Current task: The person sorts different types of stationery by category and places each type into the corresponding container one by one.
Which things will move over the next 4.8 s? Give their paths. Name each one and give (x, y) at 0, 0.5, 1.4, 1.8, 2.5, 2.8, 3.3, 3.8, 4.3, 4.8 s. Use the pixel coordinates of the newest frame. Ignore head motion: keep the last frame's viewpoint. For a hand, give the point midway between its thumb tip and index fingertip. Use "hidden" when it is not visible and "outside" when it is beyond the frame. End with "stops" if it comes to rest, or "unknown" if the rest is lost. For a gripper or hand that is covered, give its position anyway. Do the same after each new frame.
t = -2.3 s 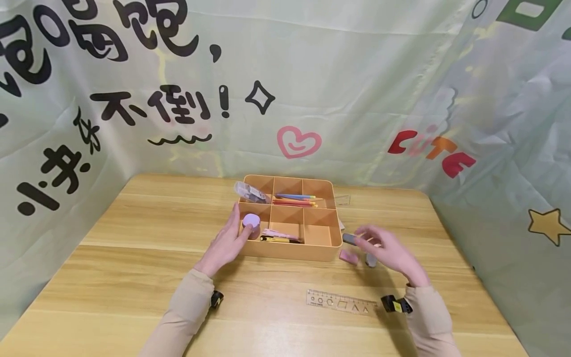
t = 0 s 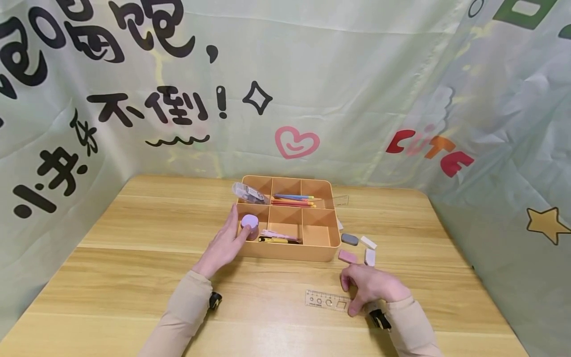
clear plastic stencil ruler: (340, 302) (339, 300) (336, 291) (336, 290) (335, 289) (335, 289) (335, 287) (330, 281) (328, 266) (326, 249)
right hand: (355, 306) (355, 304) (350, 298) (349, 297) (349, 298) (349, 298) (349, 296) (344, 283) (342, 267) (347, 251)

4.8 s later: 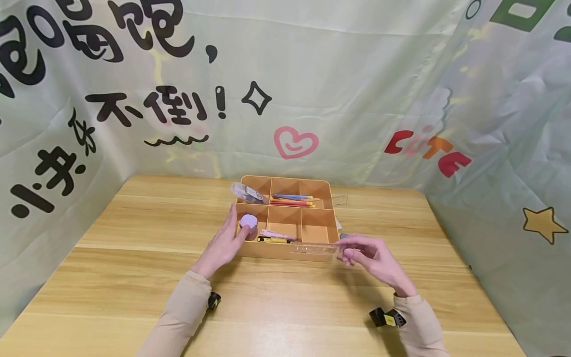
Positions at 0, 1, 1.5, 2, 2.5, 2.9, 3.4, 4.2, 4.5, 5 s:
clear plastic stencil ruler: (325, 249) (343, 220) (360, 201) (353, 201) (337, 203) (323, 203) stops
right hand: (346, 251) (367, 227) (383, 207) (367, 199) (354, 200) (361, 212) (370, 229) (367, 238) stops

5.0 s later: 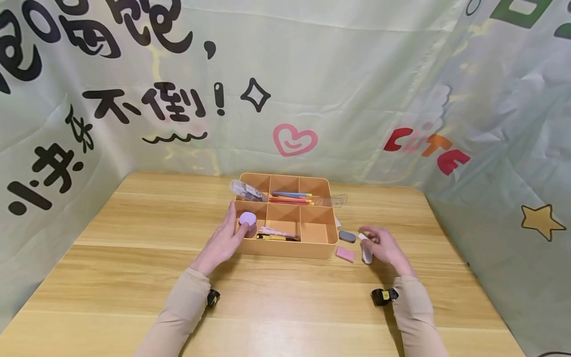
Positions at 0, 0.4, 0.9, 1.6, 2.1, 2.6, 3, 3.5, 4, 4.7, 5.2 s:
narrow white eraser: (364, 238) (364, 238) (364, 237) (367, 236) (368, 235) (369, 235) (372, 231) (375, 223) (373, 216) (359, 210) (344, 210)
right hand: (366, 237) (365, 239) (367, 238) (370, 236) (373, 236) (375, 235) (378, 230) (381, 221) (378, 214) (363, 209) (348, 210)

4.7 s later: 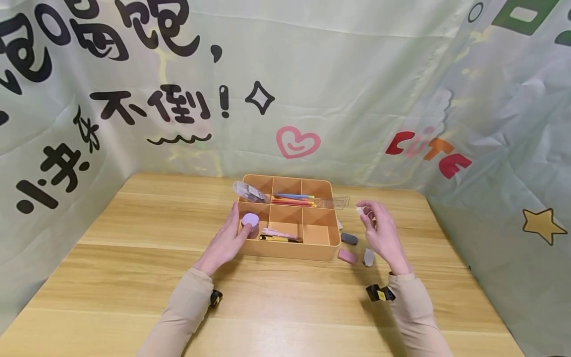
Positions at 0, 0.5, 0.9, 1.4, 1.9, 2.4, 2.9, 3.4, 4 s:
narrow white eraser: (361, 212) (346, 212) (330, 217) (316, 222) (312, 228) (311, 231) (315, 236) stops
right hand: (366, 211) (351, 212) (336, 217) (322, 226) (318, 233) (317, 234) (319, 221) (359, 223) (352, 226)

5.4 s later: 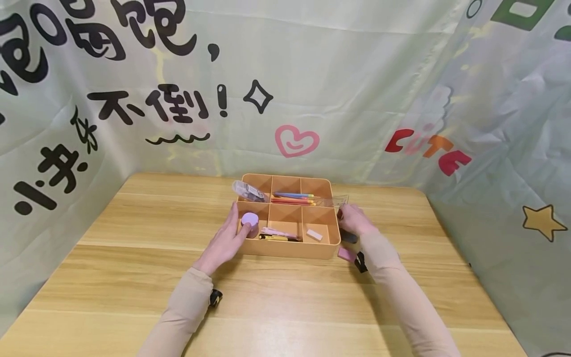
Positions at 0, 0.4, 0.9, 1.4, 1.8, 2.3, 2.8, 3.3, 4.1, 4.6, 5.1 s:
small white eraser: (340, 220) (344, 216) (352, 214) (352, 211) (339, 212) (320, 220) (313, 227) (313, 229) (315, 232) stops
right hand: (342, 221) (350, 221) (357, 218) (356, 215) (344, 216) (325, 225) (318, 230) (319, 234) (319, 234) (321, 225) (364, 229)

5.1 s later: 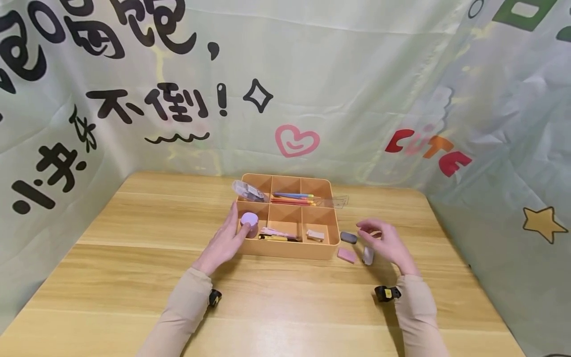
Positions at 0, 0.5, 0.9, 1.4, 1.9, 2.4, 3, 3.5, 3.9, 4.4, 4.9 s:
right hand: (363, 230) (367, 247) (366, 256) (365, 259) (366, 260) (367, 259) (366, 258) (365, 253) (367, 251) (367, 247) (366, 223)

